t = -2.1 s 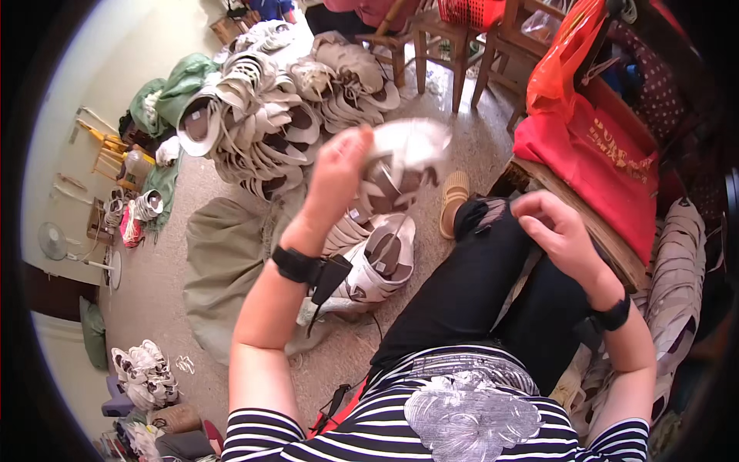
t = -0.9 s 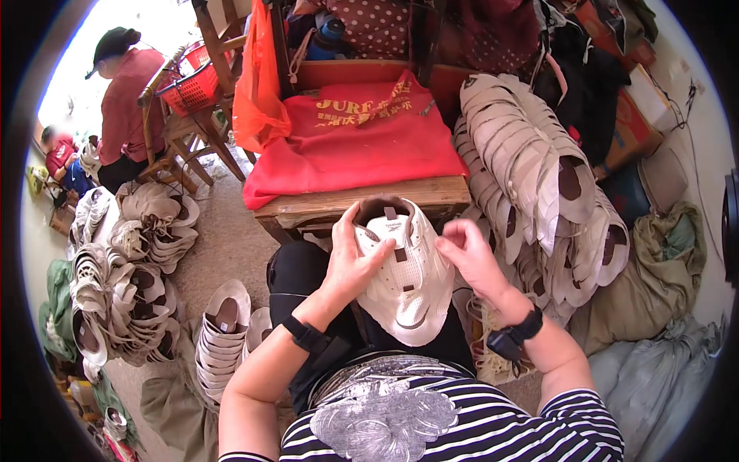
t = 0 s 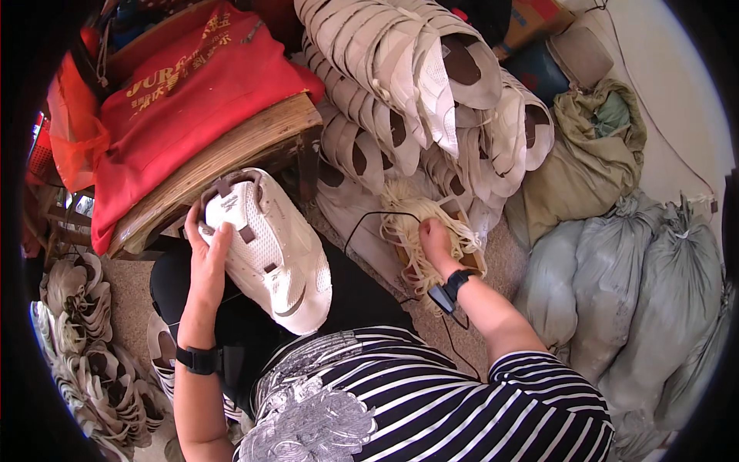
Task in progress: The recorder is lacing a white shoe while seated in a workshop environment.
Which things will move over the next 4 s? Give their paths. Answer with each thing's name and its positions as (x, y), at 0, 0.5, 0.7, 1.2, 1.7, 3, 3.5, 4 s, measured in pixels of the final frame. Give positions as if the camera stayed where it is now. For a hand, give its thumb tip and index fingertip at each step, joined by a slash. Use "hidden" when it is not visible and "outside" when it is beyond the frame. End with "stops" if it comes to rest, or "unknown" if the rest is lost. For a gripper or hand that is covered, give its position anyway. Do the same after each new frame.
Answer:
white shoe upper: (273, 248) (273, 253) (270, 248) (241, 258) (241, 258) (257, 247) stops
cream shoelace: hidden hidden (410, 193) (333, 265) (332, 220) (296, 256) (302, 257) (285, 262)
left hand: (223, 224)/(201, 201) (225, 228)/(204, 205) (226, 226)/(202, 202) (343, 282)/(350, 242) (232, 306)/(251, 306) (271, 281)/(276, 259) (272, 286)/(278, 263) (276, 286)/(275, 264)
right hand: (420, 227)/(422, 229) (408, 206)/(410, 204) (410, 194)/(411, 192) (342, 259)/(347, 257) (409, 176)/(415, 174) (304, 258)/(305, 251) (300, 261)/(303, 253) (293, 265)/(297, 257)

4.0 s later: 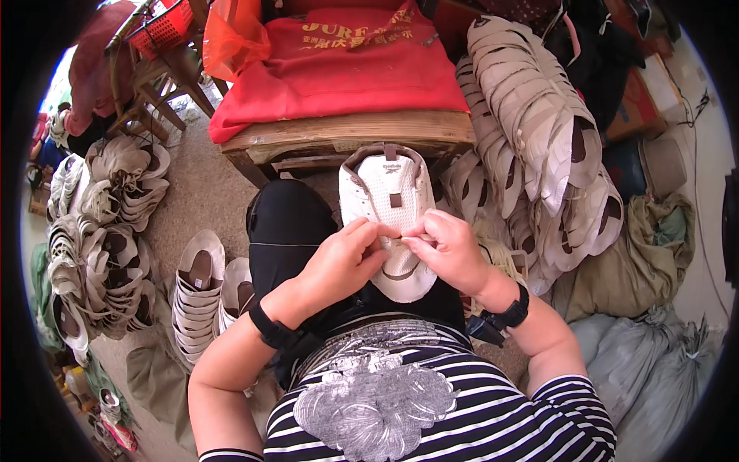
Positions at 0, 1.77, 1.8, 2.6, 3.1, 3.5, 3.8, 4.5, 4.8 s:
cream shoelace: (404, 238) (335, 226) (323, 230) (416, 240) (414, 236) (408, 236) (410, 234) (360, 269) (285, 256)
left hand: (384, 255)/(395, 235) (171, 211)/(168, 207) (151, 225)/(149, 222) (297, 219)/(304, 198) (376, 244)/(369, 254) (379, 233)/(379, 250) (381, 238)/(365, 244) (368, 244)/(375, 227) (375, 237)/(370, 230)
right hand: (410, 243)/(417, 238) (456, 249)/(457, 247) (460, 251)/(462, 249) (552, 291)/(552, 288) (455, 232)/(451, 235) (423, 238)/(427, 242) (424, 234)/(433, 231) (423, 232)/(411, 214) (425, 236)/(414, 217)

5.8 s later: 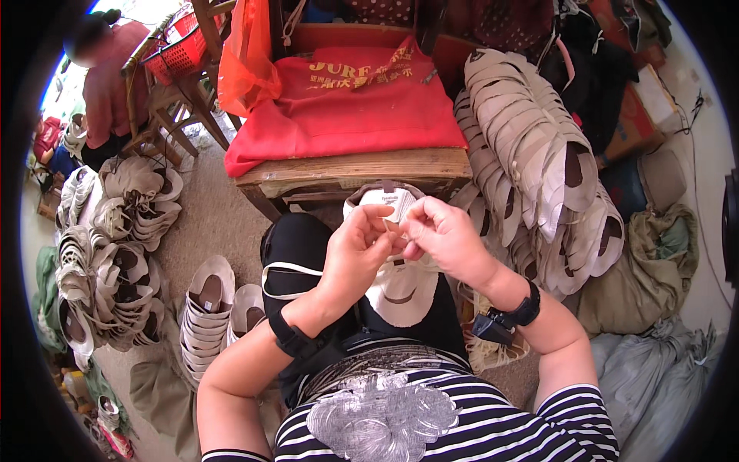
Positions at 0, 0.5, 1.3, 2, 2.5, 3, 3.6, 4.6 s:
white shoe upper: (401, 275) (401, 275) (401, 275) (401, 275) (391, 253) (385, 252) (379, 246) (390, 253)
cream shoelace: (398, 256) (406, 260) (404, 247) (397, 243) (395, 207) (367, 215) (311, 216) (339, 239)
left hand: (394, 232)/(392, 216) (381, 216)/(386, 193) (375, 158)/(382, 234) (359, 158)/(373, 208) (362, 48)/(364, 106) (299, 105)/(304, 158) (224, 162)/(238, 201) (161, 197)/(166, 184)
right hand: (405, 223)/(404, 223) (398, 209)/(389, 200) (432, 164)/(436, 159) (434, 271)/(433, 265) (403, 319)/(398, 307) (412, 276)/(415, 264) (368, 257)/(378, 246) (474, 183)/(478, 203)

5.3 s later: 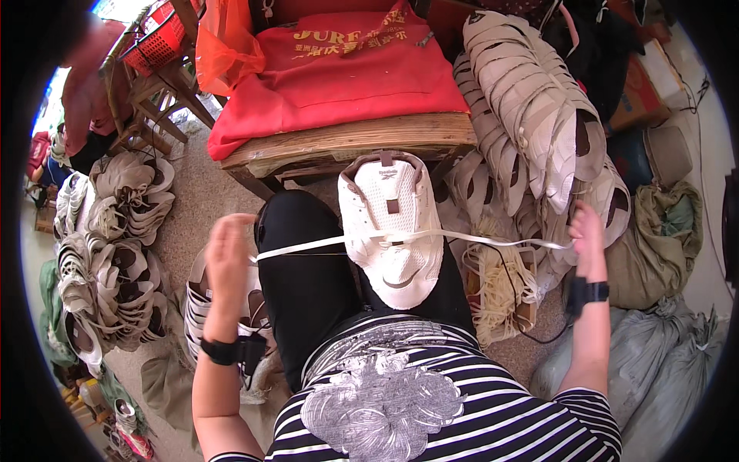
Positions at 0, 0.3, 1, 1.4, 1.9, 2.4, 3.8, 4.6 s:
white shoe upper: (391, 229) (391, 229) (391, 229) (396, 231) (398, 227) (402, 246) (401, 236) (409, 236)
cream shoelace: (398, 236) (407, 236) (400, 236) (388, 239) (398, 230) (406, 235) (410, 211) (409, 243)
left hand: (236, 221)/(249, 217) (358, 245)/(353, 244) (371, 239)/(372, 260) (364, 238)/(367, 212) (375, 233)/(362, 231) (415, 175)/(408, 178) (377, 130)/(375, 186) (431, 99)/(436, 170)
right hand: (584, 208)/(578, 205) (546, 191)/(535, 190) (429, 227)/(442, 238) (426, 220)/(418, 204) (432, 230)/(435, 213) (419, 190)/(421, 209) (429, 228)/(442, 242) (404, 299)/(395, 282)

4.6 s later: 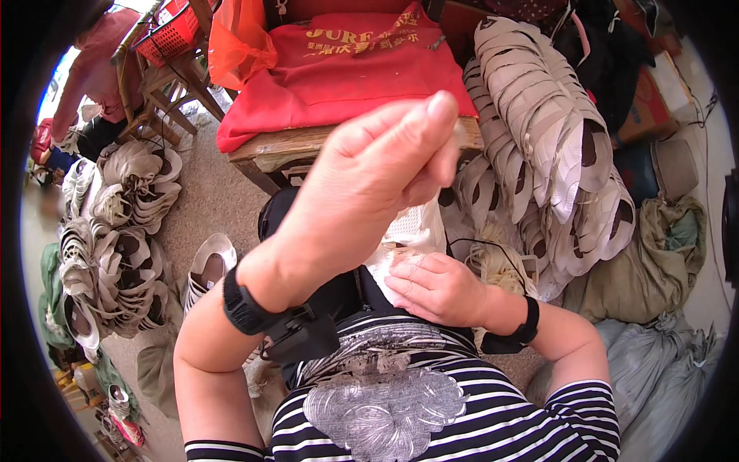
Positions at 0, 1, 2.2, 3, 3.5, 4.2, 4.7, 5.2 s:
white shoe upper: (409, 237) (400, 248) (380, 259) (392, 231) stops
cream shoelace: (406, 240) hidden (426, 190) (379, 194) (398, 220) (402, 233) (397, 232) (393, 230)
left hand: (432, 101)/(435, 169) (497, 93)/(496, 170) (430, 100)/(454, 141) (320, 120)/(356, 128) (185, 206)/(190, 193) (221, 206)/(225, 195) (358, 226)/(359, 232) (366, 228)/(360, 232)
right hand: (401, 299)/(392, 281) (374, 266)/(373, 257) (392, 230)/(393, 218) (385, 236)/(382, 229) (525, 149)/(535, 173) (579, 187)/(572, 179) (434, 217)/(436, 213) (424, 217)/(418, 201)

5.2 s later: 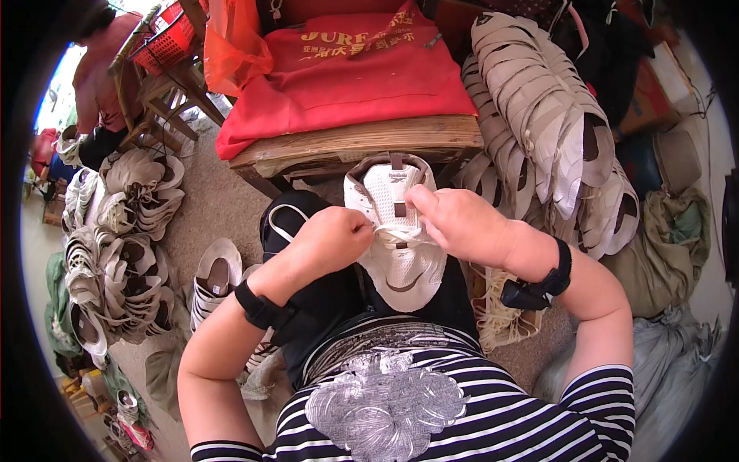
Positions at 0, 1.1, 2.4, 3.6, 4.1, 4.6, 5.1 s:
cream shoelace: (395, 232) (395, 232) (393, 233) (397, 232) (361, 233) (371, 234) (321, 187)
left hand: (367, 230)/(362, 234) (356, 237)/(359, 216) (361, 196)/(370, 199) (379, 212)/(374, 203) (332, 203)/(341, 199) (348, 215)/(348, 210) (381, 209)/(376, 209)
right hand: (425, 219)/(419, 202) (434, 226)/(432, 209) (406, 195)/(405, 188) (400, 204)/(396, 187) (393, 207)/(393, 196) (385, 205)/(385, 199) (252, 131)/(254, 104)

